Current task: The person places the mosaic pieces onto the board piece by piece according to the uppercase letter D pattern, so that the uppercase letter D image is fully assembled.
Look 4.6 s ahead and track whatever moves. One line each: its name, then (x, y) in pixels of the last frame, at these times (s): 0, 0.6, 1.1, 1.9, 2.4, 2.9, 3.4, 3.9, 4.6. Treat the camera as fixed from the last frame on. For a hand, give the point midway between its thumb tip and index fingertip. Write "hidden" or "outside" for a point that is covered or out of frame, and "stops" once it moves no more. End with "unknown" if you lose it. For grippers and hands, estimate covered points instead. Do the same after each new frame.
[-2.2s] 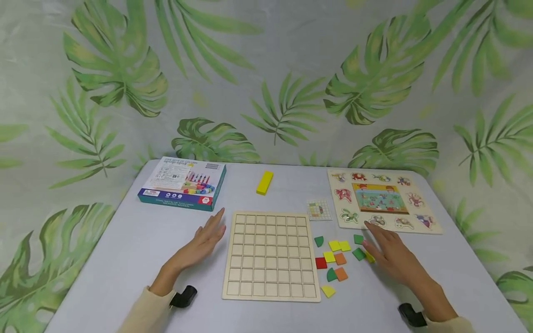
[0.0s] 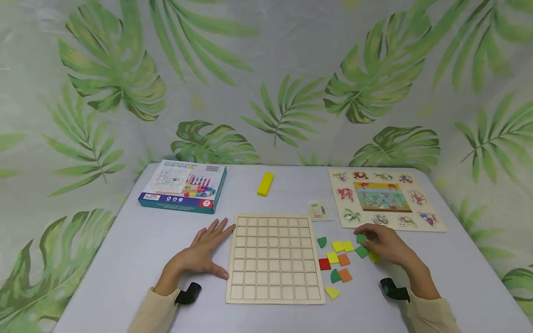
green square mosaic tile: (361, 239) (357, 235) (336, 228) (292, 228) (268, 230) (256, 231) stops
right hand: (360, 239) (357, 234) (336, 226) (292, 227) (269, 229) (256, 230) (254, 231) (255, 233) (282, 229)

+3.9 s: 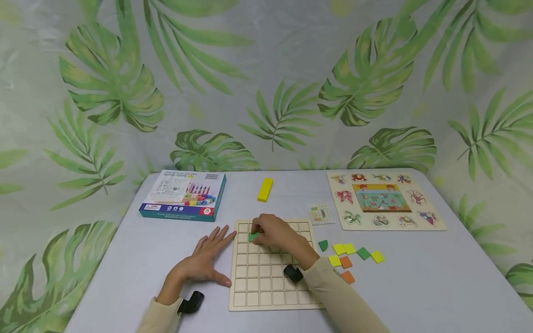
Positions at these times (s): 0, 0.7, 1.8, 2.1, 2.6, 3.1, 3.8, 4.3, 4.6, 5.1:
yellow square mosaic tile: (377, 256) (377, 256) (377, 256) (377, 256) (377, 256) (376, 253) (376, 253) (372, 247) (361, 241) (334, 234)
right hand: (256, 238) (282, 233) (348, 237) (359, 242) (371, 249) (376, 252) (376, 251) (374, 244) (362, 239) (333, 231)

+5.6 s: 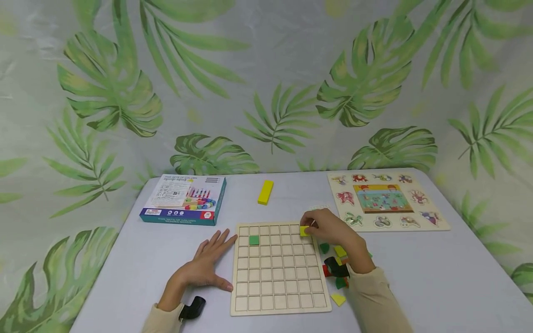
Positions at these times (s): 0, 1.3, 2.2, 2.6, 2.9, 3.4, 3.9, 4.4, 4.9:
yellow square mosaic tile: (304, 231) (301, 233) (341, 239) (353, 240) stops
green square mosaic tile: (370, 255) (370, 255) (370, 255) (370, 255) (370, 255) (370, 255) (364, 253) (359, 250) (337, 240)
right hand: (306, 229) (302, 229) (339, 236) (350, 237) (353, 239) (367, 252) (367, 255) (364, 249) (341, 238)

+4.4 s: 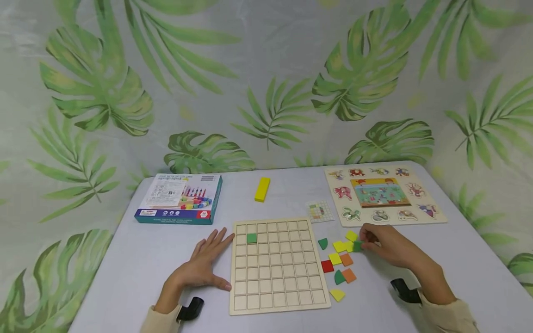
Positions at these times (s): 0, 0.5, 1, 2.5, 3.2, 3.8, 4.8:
green square mosaic tile: (357, 246) (335, 237) (306, 232) (265, 235) stops
right hand: (362, 244) (339, 234) (311, 231) (270, 232) (268, 231) (268, 232) (268, 236)

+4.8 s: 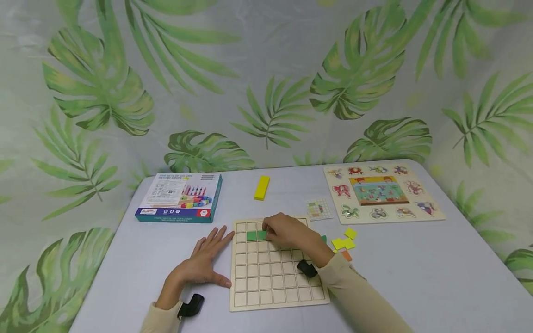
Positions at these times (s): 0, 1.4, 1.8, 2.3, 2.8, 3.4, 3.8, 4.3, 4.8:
yellow square mosaic tile: (351, 233) (351, 233) (351, 233) (351, 233) (351, 233) (348, 233) (334, 226) (300, 224) (280, 229)
right hand: (268, 233) (342, 221) (358, 229) (355, 233) (354, 235) (351, 231) (336, 223) (303, 220) (284, 225)

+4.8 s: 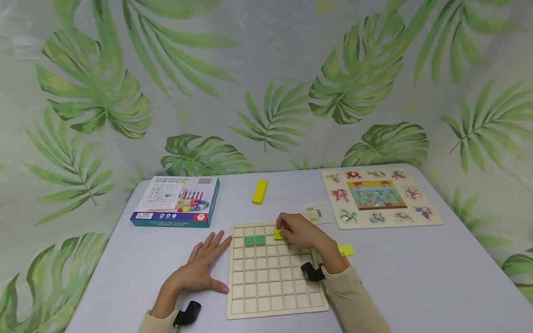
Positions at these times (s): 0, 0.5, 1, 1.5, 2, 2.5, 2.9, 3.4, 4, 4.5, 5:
right hand: (282, 230) (275, 233) (274, 235) (275, 234) (274, 237) (276, 238) (278, 239) (303, 240) (326, 244) (334, 248) (337, 251)

